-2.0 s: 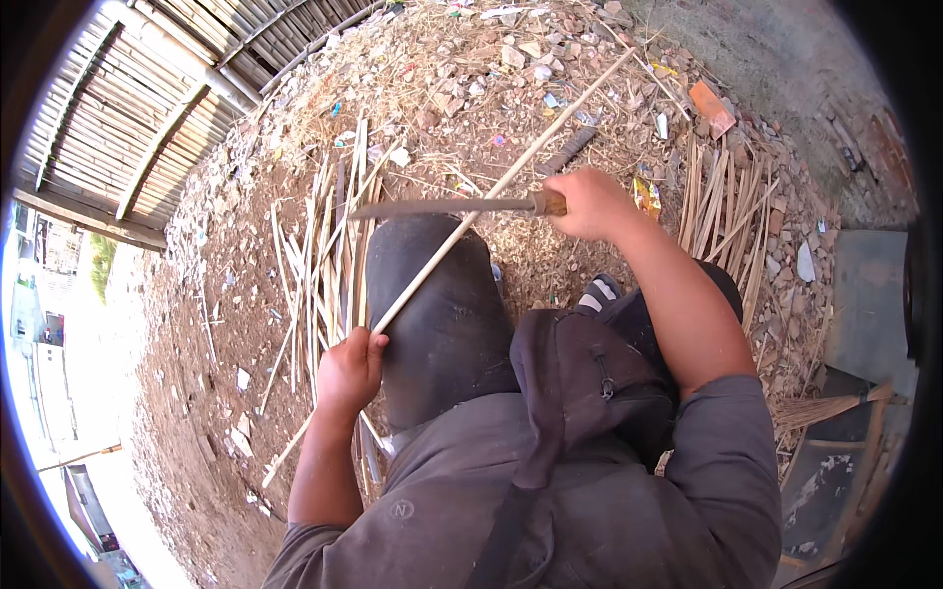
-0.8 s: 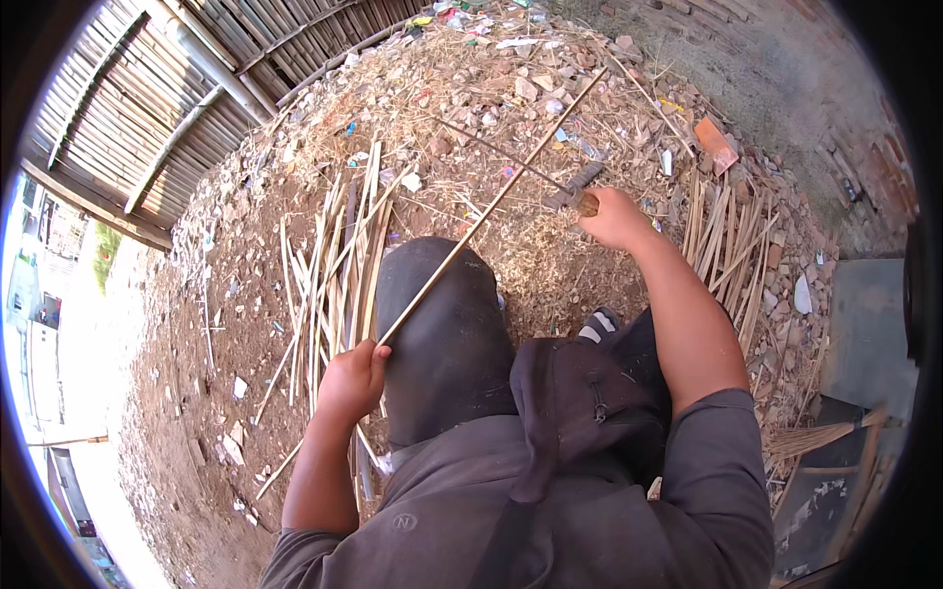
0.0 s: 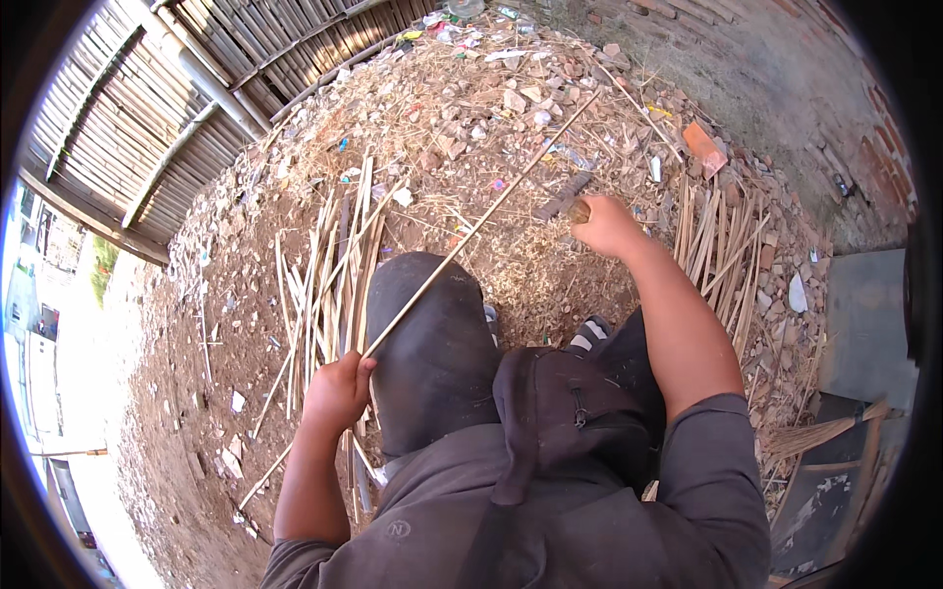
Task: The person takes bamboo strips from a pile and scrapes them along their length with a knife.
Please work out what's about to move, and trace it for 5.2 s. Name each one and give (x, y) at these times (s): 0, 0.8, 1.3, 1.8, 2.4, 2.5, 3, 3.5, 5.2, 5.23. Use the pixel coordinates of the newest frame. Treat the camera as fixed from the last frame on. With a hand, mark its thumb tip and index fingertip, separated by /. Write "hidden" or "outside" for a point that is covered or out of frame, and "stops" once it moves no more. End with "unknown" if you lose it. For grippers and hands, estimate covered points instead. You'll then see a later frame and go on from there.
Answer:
long knife with wooden handle: (542, 171) (517, 198) (545, 195) (520, 185) (551, 161) (545, 175) (502, 199) (485, 220) stops
right hand: (573, 231)/(572, 219) (581, 237)/(584, 226) (579, 237)/(580, 226) (570, 242)/(570, 228) (593, 227)/(600, 217) (590, 223)/(594, 214) (562, 244)/(569, 233) (561, 255)/(564, 242) stops

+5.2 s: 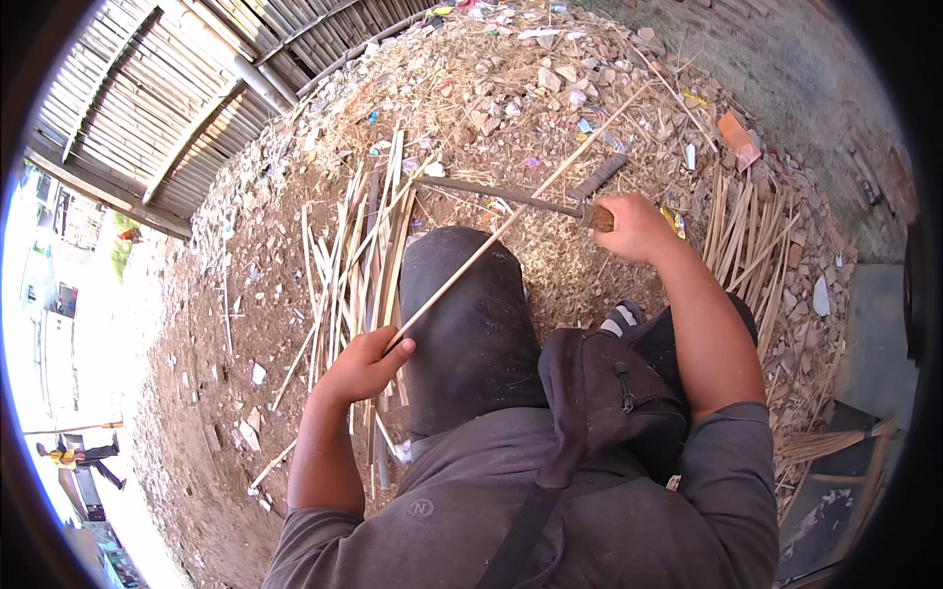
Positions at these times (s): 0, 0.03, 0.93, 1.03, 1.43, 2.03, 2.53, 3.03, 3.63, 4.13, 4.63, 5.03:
long bamboo strip: (449, 283) (450, 283) (455, 282) (454, 282) (457, 276) (457, 279) (463, 265) (456, 277) (459, 271) (472, 254) (443, 274) (440, 280)
long knife with wooden handle: (523, 200) (523, 200) (540, 192) (535, 194) (539, 188) (516, 218) (582, 168) (611, 132) (528, 209) (527, 213) (566, 156) (609, 164)
left hand: (410, 340)/(396, 357) (411, 340)/(396, 357) (412, 334)/(396, 345) (414, 335)/(399, 346) (414, 331)/(401, 344) (417, 325)/(403, 340) (414, 323)/(398, 333) (414, 325)/(397, 335) (411, 328)/(394, 341) (398, 333)/(385, 343) (394, 342)/(380, 352) (388, 337)/(372, 349)
right hand: (595, 234)/(601, 221) (595, 233)/(601, 220) (609, 229)/(614, 219) (607, 231)/(615, 222) (598, 229)/(607, 217) (594, 234)/(599, 221) (615, 216)/(617, 206) (630, 204)/(639, 202) (601, 231)/(607, 220) (607, 241)/(610, 227) (615, 221)/(616, 212) (632, 213)/(637, 208)

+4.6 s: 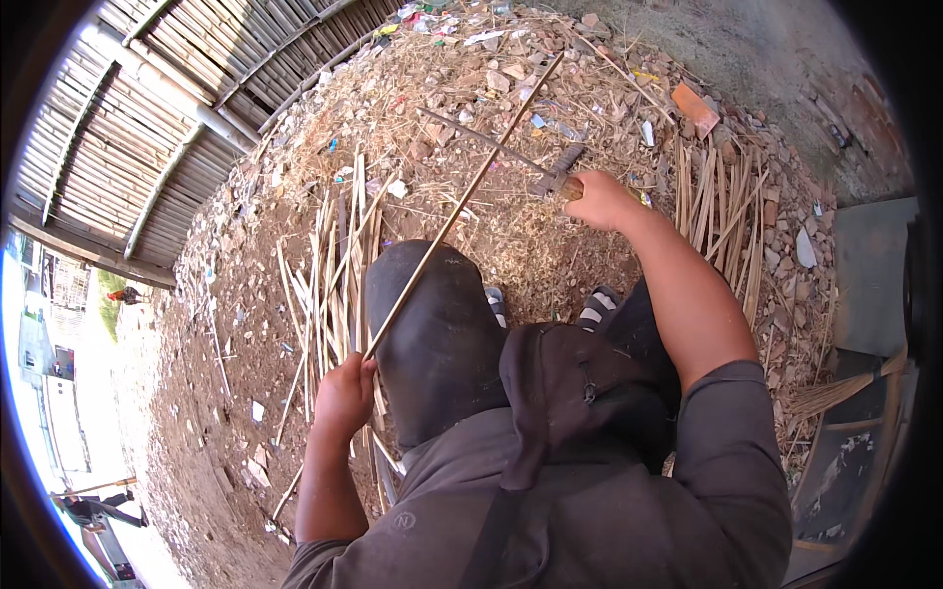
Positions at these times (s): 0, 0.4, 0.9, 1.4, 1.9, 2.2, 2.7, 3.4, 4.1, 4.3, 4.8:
long bamboo strip: (408, 289) (406, 295) (414, 288) (409, 291) (417, 288) (414, 291) (423, 289) (428, 284) (434, 267) stops
long knife with wooden handle: (511, 153) (556, 153) (518, 148) (497, 177) (492, 175) (504, 164) (483, 195) (485, 194) (468, 221) (505, 149) (467, 220)
left hand: (372, 362)/(360, 373) (364, 358)/(352, 372) (369, 360)/(360, 371) (374, 358)/(360, 364) (381, 360)/(374, 371) (377, 350)/(372, 360) (388, 346)/(379, 362) (389, 347)/(382, 361) (375, 353)/(366, 370) (373, 351)/(366, 372) (363, 360)/(354, 381)
right hand: (570, 208)/(571, 199) (587, 197)/(592, 191) (571, 202)/(572, 191) (565, 210)/(568, 201) (559, 212)/(558, 192) (567, 203)/(574, 189) (557, 220)/(567, 207) (556, 223)/(564, 210) (552, 230)/(547, 215) (570, 200)/(571, 190) (554, 227)/(554, 213)

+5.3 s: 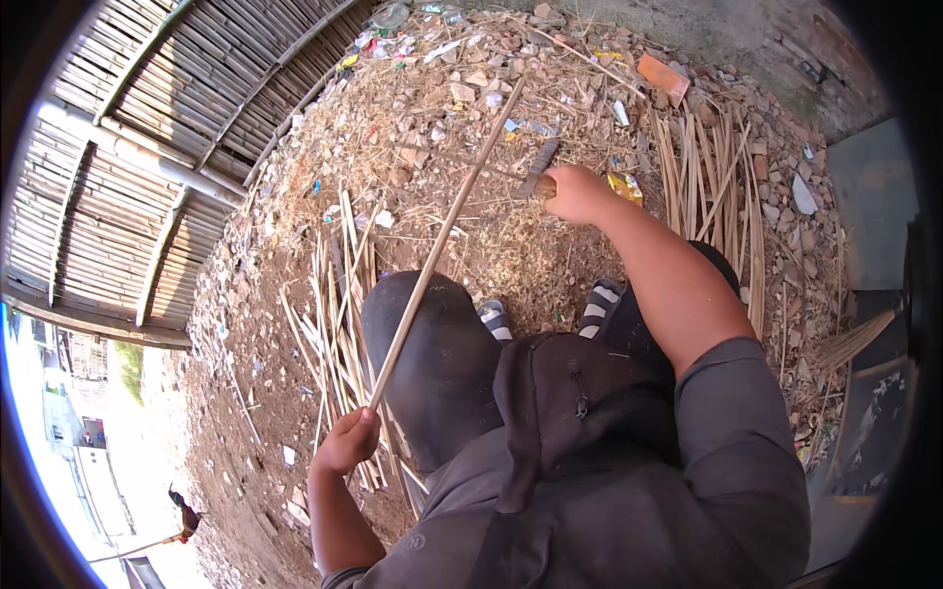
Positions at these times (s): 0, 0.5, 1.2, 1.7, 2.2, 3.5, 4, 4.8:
long bamboo strip: (413, 302) (409, 275) (413, 292) (419, 295) (414, 311) (409, 308) (413, 308) (421, 299)
long knife with wooden handle: (483, 166) (444, 213) (452, 221) (457, 231) (495, 150) (451, 218) (450, 242) (463, 217)
left hand: (370, 410)/(374, 434) (380, 392)/(376, 397) (383, 386)/(378, 400) (377, 387)/(367, 401) (371, 395)/(359, 412) (370, 393)/(360, 414) (381, 392)/(369, 412) (382, 391)/(370, 408)
right hand: (547, 202)/(549, 193) (533, 218)/(537, 203) (538, 223)/(537, 207) (543, 225)/(539, 214) (556, 194)/(556, 186) (538, 229)/(533, 217) (537, 241)/(528, 232) (546, 228)/(543, 216)

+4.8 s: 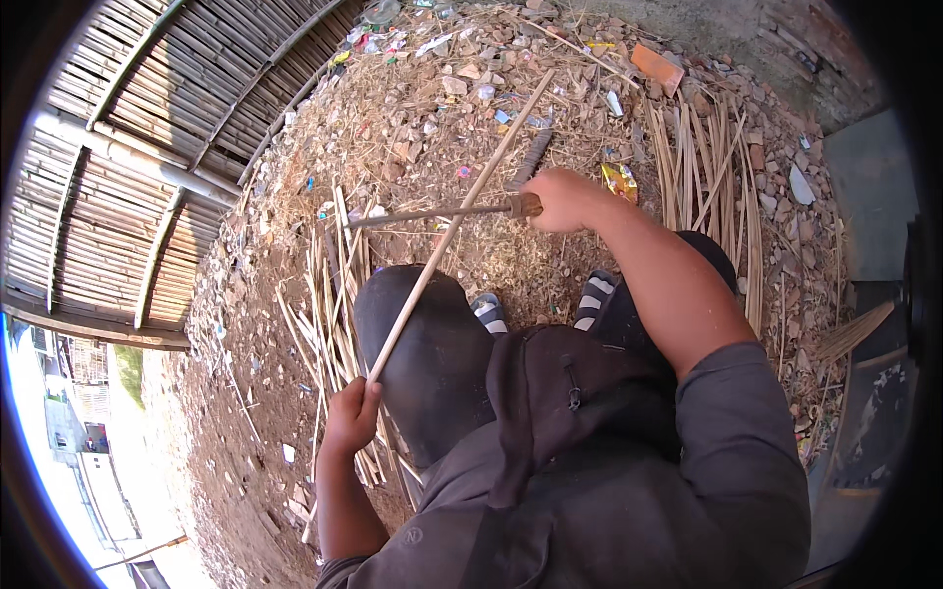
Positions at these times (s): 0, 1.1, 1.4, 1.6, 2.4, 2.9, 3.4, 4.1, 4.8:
long bamboo strip: (414, 294) (408, 302) (409, 302) (408, 310) (420, 300) (417, 289) (418, 301) (405, 284) (420, 269)
long knife with wooden handle: (454, 212) (453, 184) (450, 188) (459, 195) (473, 175) (428, 250) (516, 141) (448, 173) (435, 269)
left hand: (377, 388)/(366, 405) (375, 386)/(364, 407) (383, 397)/(369, 400) (367, 406)/(351, 419) (379, 373)/(367, 393) (381, 379)/(372, 399) (379, 377)/(368, 395) (374, 380)/(370, 402) (372, 378)/(360, 400)
right hand: (538, 221)/(535, 208) (534, 212)/(533, 198) (524, 214)/(523, 196) (536, 209)/(535, 193) (540, 206)/(536, 193) (512, 231)/(510, 217) (553, 181)/(552, 170) (524, 209)/(519, 191) (519, 242)/(505, 230)

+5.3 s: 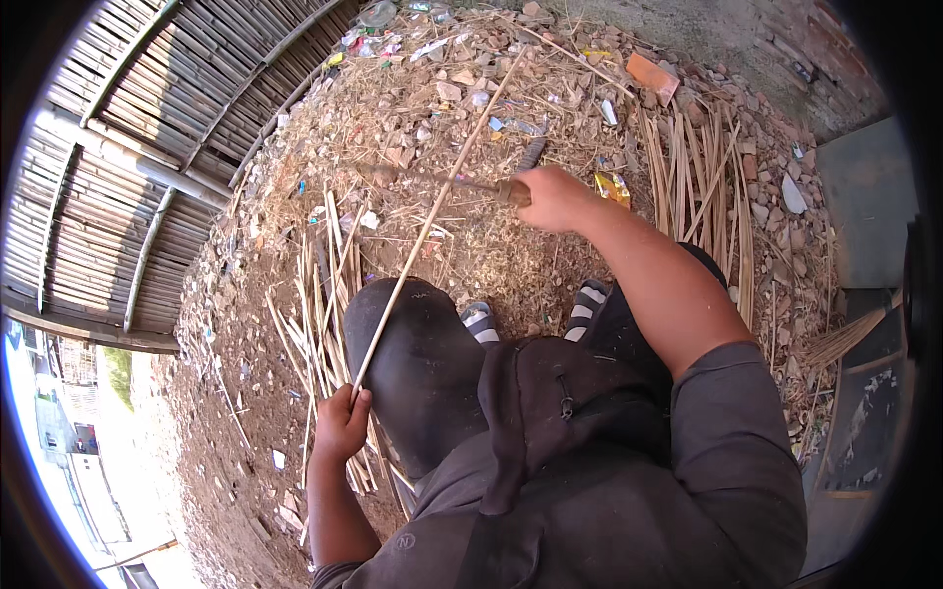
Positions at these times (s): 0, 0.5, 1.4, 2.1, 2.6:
long bamboo strip: (396, 292) (393, 290) (410, 309) (402, 310) (405, 327)
long knife with wooden handle: (449, 181) (445, 193) (467, 182) (459, 187) (514, 141)
left hand: (366, 390)/(354, 411) (352, 387)/(345, 408) (352, 411)/(356, 438) (357, 425)/(361, 449) (355, 428)/(347, 445)
right hand: (522, 208)/(524, 205) (523, 217)/(518, 208) (526, 222)/(523, 214) (530, 216)/(524, 204) (546, 187)/(547, 178)

